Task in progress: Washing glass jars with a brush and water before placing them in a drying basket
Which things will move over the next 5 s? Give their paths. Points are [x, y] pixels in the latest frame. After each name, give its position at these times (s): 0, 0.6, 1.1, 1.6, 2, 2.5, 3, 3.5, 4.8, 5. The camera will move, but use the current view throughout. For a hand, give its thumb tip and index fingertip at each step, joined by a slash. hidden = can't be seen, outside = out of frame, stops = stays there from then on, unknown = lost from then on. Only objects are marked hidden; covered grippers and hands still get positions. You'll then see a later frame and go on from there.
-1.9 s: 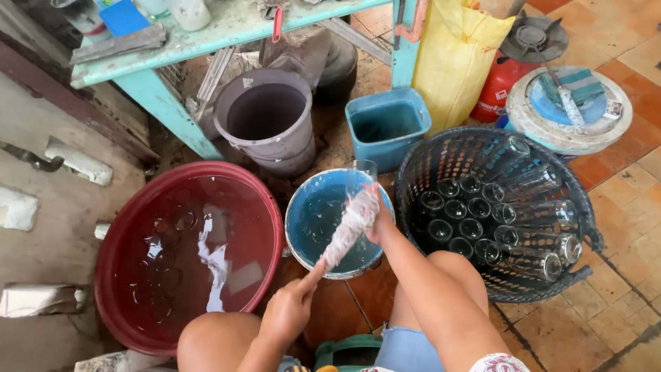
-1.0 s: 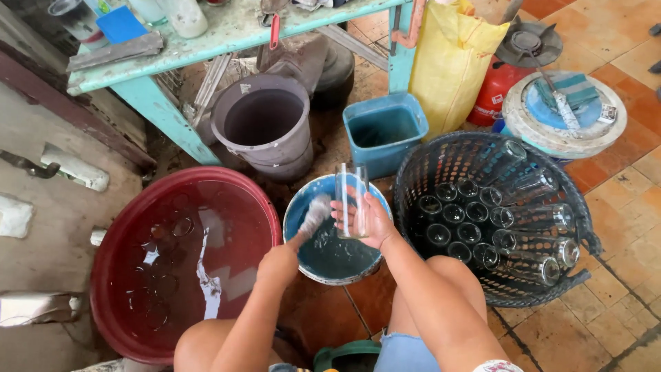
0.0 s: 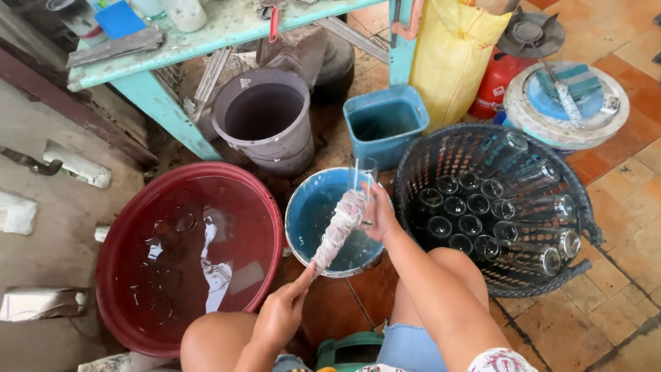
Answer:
clear glass jar: [362, 192] [357, 196] [359, 190] [359, 192] [353, 201] [355, 199] [358, 195] [349, 205] [359, 195] [363, 201]
cloth-wrapped bottle brush: [334, 238] [336, 240] [340, 238] [333, 231] [318, 208] [308, 199] [322, 234] [325, 212] [324, 236] [319, 241]
left hand: [303, 291]/[312, 264] [299, 294]/[310, 268] [305, 289]/[316, 263] [301, 284]/[308, 258] [300, 256]/[301, 231] [295, 238]/[299, 214] [305, 267]/[309, 250] [304, 262]/[311, 233] [308, 266]/[311, 249] [299, 294]/[301, 265]
right hand: [372, 185]/[357, 182] [371, 184]/[357, 175] [371, 183]/[358, 177] [367, 185]/[350, 186] [362, 189]/[342, 185] [368, 190]/[350, 181] [375, 183]/[358, 182] [356, 193]/[341, 193] [368, 193]/[354, 191] [380, 184]/[362, 194]

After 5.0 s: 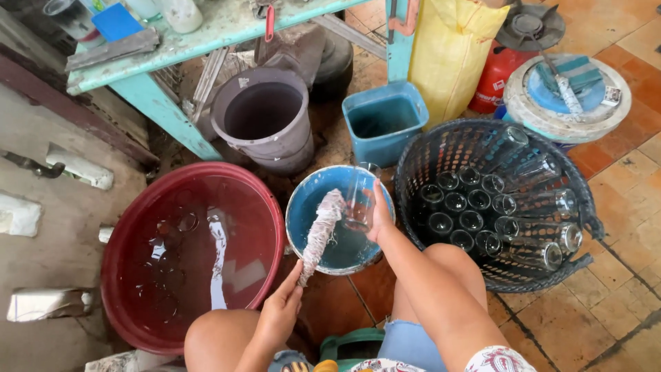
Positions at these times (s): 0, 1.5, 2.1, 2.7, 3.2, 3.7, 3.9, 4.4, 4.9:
clear glass jar: [362, 196] [356, 194] [357, 203] [353, 200] [352, 198] [354, 194] [345, 202] stops
cloth-wrapped bottle brush: [318, 237] [316, 228] [338, 234] [331, 227] [322, 220] [325, 235] [317, 217] [322, 210] [320, 213]
left hand: [299, 289]/[300, 261] [297, 273]/[300, 249] [311, 288]/[319, 258] [310, 288]/[313, 260] [312, 270]/[309, 245] [306, 296]/[309, 268] [303, 269]/[303, 244] [308, 262]/[308, 235] [308, 268]/[306, 241]
right hand: [378, 179]/[361, 189] [374, 179]/[351, 186] [368, 184]/[341, 195] [367, 184]/[333, 194] [359, 188]/[348, 187] [361, 185]/[343, 185] [348, 195]/[338, 188] [336, 205]/[336, 185] [351, 193]/[344, 183]

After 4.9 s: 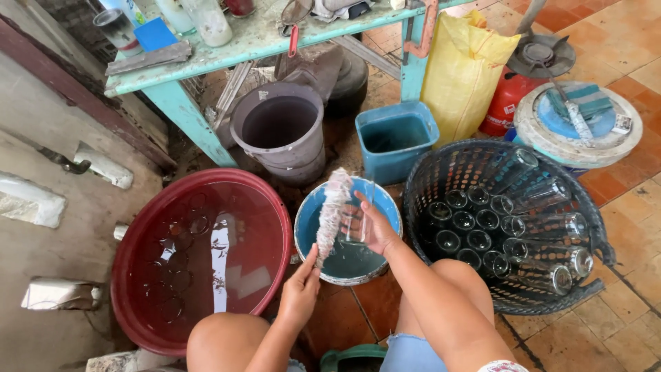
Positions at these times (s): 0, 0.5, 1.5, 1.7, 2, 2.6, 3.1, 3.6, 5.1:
clear glass jar: [356, 214] [373, 206] [369, 204] [362, 210] [359, 225] [359, 238] [360, 221] [361, 219] [379, 209]
cloth-wrapped bottle brush: [330, 218] [331, 237] [303, 239] [324, 246] [310, 238] [304, 211] [292, 210] [329, 205] [356, 231]
left hand: [317, 272]/[315, 245] [314, 296]/[315, 269] [280, 282]/[291, 258] [313, 256]/[315, 254] [287, 253]/[300, 249] [280, 239]/[284, 220] [256, 243]/[261, 229] [292, 186]/[290, 205] [328, 262]/[325, 258]
right hand: [362, 201]/[355, 193] [391, 188]/[364, 193] [377, 188]/[363, 197] [355, 201]/[365, 194] [345, 219]/[373, 211] [346, 223]/[365, 236] [349, 240]/[362, 204] [351, 243]/[369, 203] [380, 192]/[414, 187]

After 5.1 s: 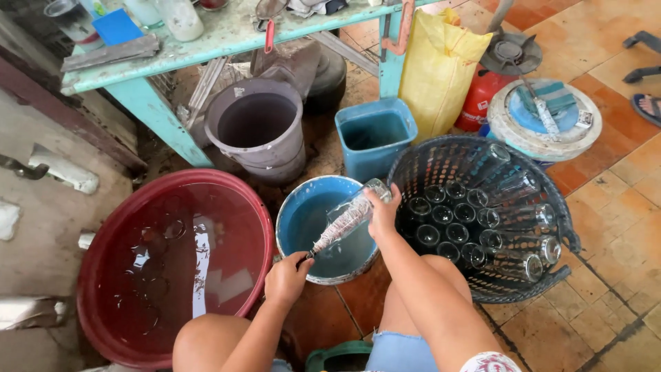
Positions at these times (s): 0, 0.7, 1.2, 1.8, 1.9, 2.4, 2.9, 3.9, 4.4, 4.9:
clear glass jar: [360, 205] [363, 191] [365, 191] [362, 191] [362, 192] [360, 187] [366, 192] [353, 194] [349, 196] [363, 195]
cloth-wrapped bottle brush: [339, 227] [348, 216] [355, 213] [346, 214] [351, 217] [343, 212] [358, 216] [343, 218] [335, 215] [324, 233]
left hand: [311, 260]/[309, 256] [316, 270]/[320, 258] [323, 263]/[331, 251] [312, 262]/[311, 238] [317, 261]/[333, 260] [311, 266]/[315, 245] [330, 275]/[349, 267] [312, 262]/[322, 254] [301, 257]/[306, 245] [283, 278]/[287, 262]
right hand: [361, 187]/[394, 182] [381, 176]/[357, 179] [385, 176]/[359, 177] [382, 175]/[356, 177] [386, 176]/[355, 175] [381, 172]/[353, 174] [391, 177]/[360, 174] [372, 175]/[353, 175] [370, 172]/[360, 169] [370, 174]/[370, 177]

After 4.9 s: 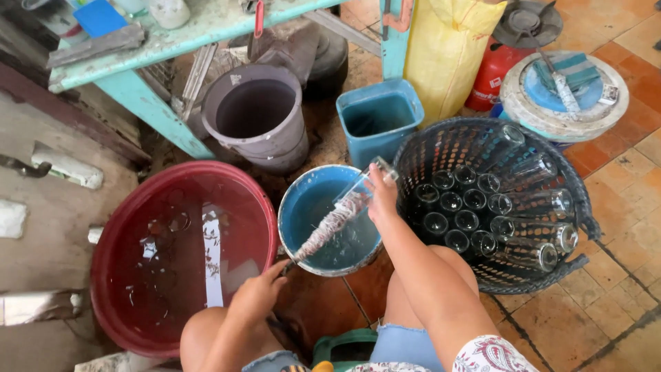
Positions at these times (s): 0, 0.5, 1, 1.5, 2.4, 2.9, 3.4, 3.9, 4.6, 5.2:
clear glass jar: [367, 187] [354, 182] [345, 189] [350, 193] [354, 198] [353, 201] [347, 201] [348, 199] [358, 190] [355, 193]
cloth-wrapped bottle brush: [325, 229] [310, 239] [306, 219] [320, 222] [305, 231] [325, 208] [315, 205] [314, 204] [320, 233] [318, 226]
left hand: [284, 278]/[288, 260] [293, 265]/[298, 253] [266, 285]/[272, 260] [276, 279]/[283, 257] [276, 297]/[278, 273] [299, 267]/[302, 243] [291, 266]/[293, 243] [286, 264]/[289, 242] [283, 301]/[287, 279] [285, 293]/[289, 270]
right hand: [373, 165]/[374, 167] [333, 200]/[361, 165] [330, 204]/[347, 170] [334, 207]/[348, 174] [379, 170]/[358, 176] [362, 175]/[351, 181] [360, 175]/[343, 177] [356, 176]/[343, 176] [370, 169]/[356, 175] [369, 170]/[355, 167]

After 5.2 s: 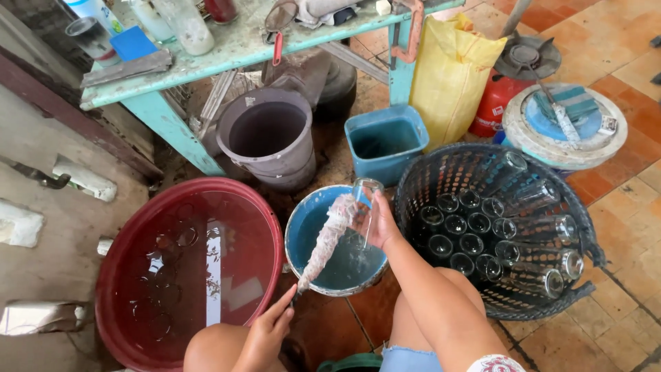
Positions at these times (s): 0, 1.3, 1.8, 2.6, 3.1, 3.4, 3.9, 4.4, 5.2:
clear glass jar: [362, 212] [381, 204] [380, 205] [371, 203] [374, 199] [363, 211] [376, 205] [376, 206] [376, 201]
cloth-wrapped bottle brush: [326, 243] [309, 237] [315, 250] [345, 223] [360, 226] [346, 226] [364, 230] [365, 232] [358, 226]
left hand: [291, 309]/[295, 286] [278, 284]/[282, 267] [278, 290]/[283, 283] [297, 263]/[304, 244] [317, 265]/[325, 250] [303, 258]/[313, 241] [326, 289]/[336, 276] [337, 293]/[353, 300] [320, 275]/[338, 276]
right hand: [377, 190]/[363, 187] [401, 185]/[390, 193] [406, 187]/[393, 192] [386, 186]/[368, 190] [392, 185]/[366, 184] [369, 190]/[379, 194] [395, 189]/[374, 186] [397, 191]/[368, 189] [398, 185]/[369, 184]

